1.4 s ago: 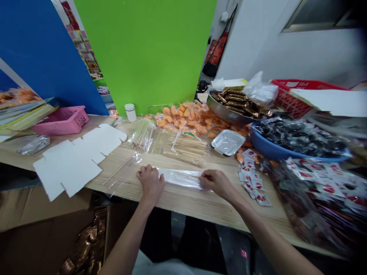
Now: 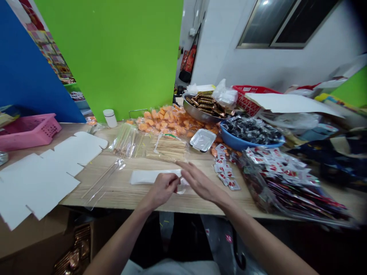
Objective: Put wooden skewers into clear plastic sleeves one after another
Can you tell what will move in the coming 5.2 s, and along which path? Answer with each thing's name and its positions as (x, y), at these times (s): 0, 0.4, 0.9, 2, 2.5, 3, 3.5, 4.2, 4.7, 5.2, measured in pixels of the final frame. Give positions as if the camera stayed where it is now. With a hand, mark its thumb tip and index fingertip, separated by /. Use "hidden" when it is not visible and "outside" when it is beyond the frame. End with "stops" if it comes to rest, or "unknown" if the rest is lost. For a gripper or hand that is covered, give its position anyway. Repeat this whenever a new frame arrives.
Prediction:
bunch of wooden skewers: (166, 189) (162, 200) (159, 223) (158, 231) (164, 241) (169, 248) (165, 245) (101, 181) (105, 184) (105, 184)
clear plastic sleeve: (163, 192) (163, 202) (161, 221) (160, 231) (167, 238) (173, 245) (169, 240) (100, 183) (107, 185) (107, 185)
bunch of wooden skewers: hidden hidden hidden hidden hidden hidden hidden hidden (169, 149) (184, 176)
left hand: (179, 181)/(179, 191) (179, 182)/(179, 189) (180, 187)/(184, 185) (178, 190)/(182, 191) (174, 186)/(174, 189) (171, 197)/(170, 197) (169, 196)/(167, 193) (125, 161)/(126, 152) (159, 171)/(161, 171) (182, 168)/(183, 173)
right hand: (182, 170)/(175, 163) (184, 171)/(184, 166) (182, 184)/(179, 185) (218, 249)/(221, 258) (175, 189)/(179, 194) (179, 197)/(177, 198) (170, 197)/(175, 198) (174, 154)/(171, 154) (178, 151)/(175, 153) (189, 182)/(192, 184)

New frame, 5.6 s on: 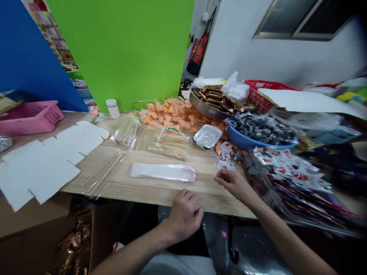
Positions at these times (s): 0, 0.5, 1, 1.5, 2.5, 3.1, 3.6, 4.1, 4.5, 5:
bunch of wooden skewers: (205, 175) (191, 174) (168, 171) (173, 168) (167, 184) (160, 198) (154, 226) (155, 238) (156, 228) (159, 235)
clear plastic sleeve: (163, 172) (163, 171) (162, 173) (166, 173) (164, 187) (161, 200) (156, 224) (160, 235) (159, 227) (162, 233)
left hand: (203, 206)/(203, 202) (204, 209)/(197, 187) (164, 179)/(164, 179) (144, 169)/(146, 171) (184, 179)/(182, 189) (182, 181)/(185, 183) (184, 185)/(191, 184) (186, 195)/(195, 194) (178, 185)/(180, 188) (177, 181)/(176, 185)
right hand: (213, 179)/(217, 184) (201, 173)/(206, 178) (182, 171)/(184, 177) (187, 169)/(190, 174) (186, 168)/(180, 158) (186, 172)/(188, 171) (185, 179)/(182, 181) (195, 180)/(189, 183) (201, 229)/(201, 238) unknown

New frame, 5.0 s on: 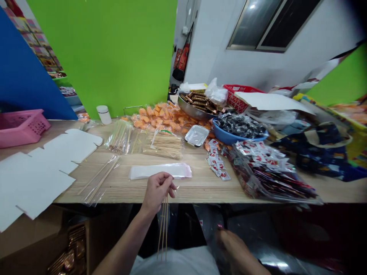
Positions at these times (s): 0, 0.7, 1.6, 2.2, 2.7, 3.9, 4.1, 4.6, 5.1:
bunch of wooden skewers: (164, 224) (170, 234) (160, 226) (96, 178) stops
clear plastic sleeve: (166, 222) (173, 232) (164, 223) (98, 180) stops
bunch of wooden skewers: hidden hidden hidden hidden (167, 146) (177, 167) (175, 168) (177, 175) (188, 173)
left hand: (175, 176)/(174, 180) (171, 189)/(172, 187) (166, 188)/(164, 179) (116, 156)/(116, 148) (162, 165)/(165, 166) (175, 158)/(178, 163) (175, 161)/(177, 166) (179, 171)/(182, 175) (190, 183)/(188, 179)

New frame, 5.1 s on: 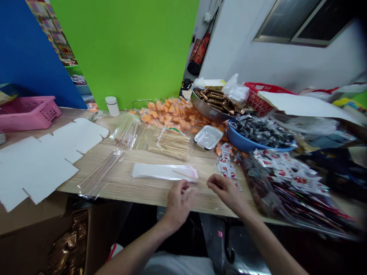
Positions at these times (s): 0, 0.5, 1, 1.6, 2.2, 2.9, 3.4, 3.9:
bunch of wooden skewers: (194, 178) (202, 174) (172, 171) (178, 168) (172, 184) (164, 200) (158, 234) (159, 244)
clear plastic sleeve: (165, 172) (165, 172) (162, 173) (167, 174) (160, 192) (166, 205) (164, 234) (165, 245)
left hand: (195, 190)/(194, 185) (206, 205)/(197, 185) (177, 183)/(175, 181) (144, 170)/(147, 172) (181, 181)/(180, 190) (184, 185)/(184, 194) (188, 195)/(196, 191) (190, 203)/(199, 198)
right hand: (207, 184)/(209, 188) (213, 174)/(219, 180) (185, 171)/(187, 177) (195, 169)/(198, 174) (196, 172)/(195, 174) (193, 179)/(195, 174) (191, 188)/(190, 190) (204, 190)/(200, 194)

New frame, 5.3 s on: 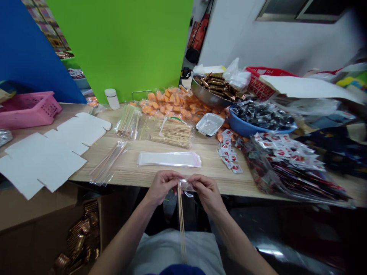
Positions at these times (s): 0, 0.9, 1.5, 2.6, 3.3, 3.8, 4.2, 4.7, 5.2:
bunch of wooden skewers: (181, 222) (168, 214) (103, 164) (109, 163) stops
clear plastic sleeve: (185, 220) (172, 211) (106, 165) (111, 165) stops
bunch of wooden skewers: hidden hidden hidden (188, 158) (210, 158) (190, 159) (178, 157) (179, 155) (193, 154)
left hand: (183, 181)/(184, 179) (172, 178)/(171, 174) (130, 147)/(132, 142) (181, 149)/(180, 151) (210, 189)/(202, 172) (211, 191)/(202, 173) (189, 172)/(186, 171) (152, 159)/(154, 161) (166, 150)/(163, 146)
right hand: (191, 181)/(189, 182) (181, 178)/(186, 179) (178, 137)/(176, 137) (191, 160)/(195, 163) (219, 158)/(227, 163) (199, 157)/(203, 161) (190, 157)/(194, 162) (192, 155)/(197, 160) (207, 155)/(212, 160)

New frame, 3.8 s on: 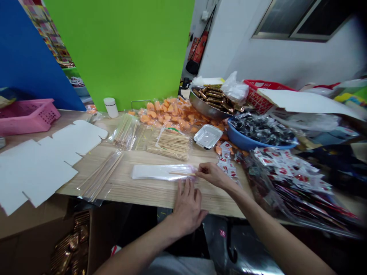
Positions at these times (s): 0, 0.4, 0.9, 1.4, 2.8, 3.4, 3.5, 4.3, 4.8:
bunch of wooden skewers: (186, 173) (173, 171) (175, 169) (189, 170) (161, 214) (153, 235) (154, 236) (152, 240) (146, 230)
clear plastic sleeve: (165, 173) (163, 173) (166, 174) (166, 174) (163, 215) (158, 233) (159, 234) (156, 237) (148, 228)
left hand: (208, 212)/(199, 191) (184, 190)/(181, 188) (146, 173)/(148, 175) (160, 165)/(158, 161) (187, 189)/(189, 189) (186, 200)/(195, 196) (185, 201)/(197, 198) (185, 204)/(199, 200) (175, 192)/(182, 187)
right hand: (196, 172)/(200, 177) (187, 172)/(190, 177) (188, 170)/(193, 176) (203, 172)/(209, 177) (189, 179)/(192, 184) (192, 190)/(188, 196) (193, 191)/(189, 197) (195, 196)/(190, 198) (205, 222)/(206, 231)

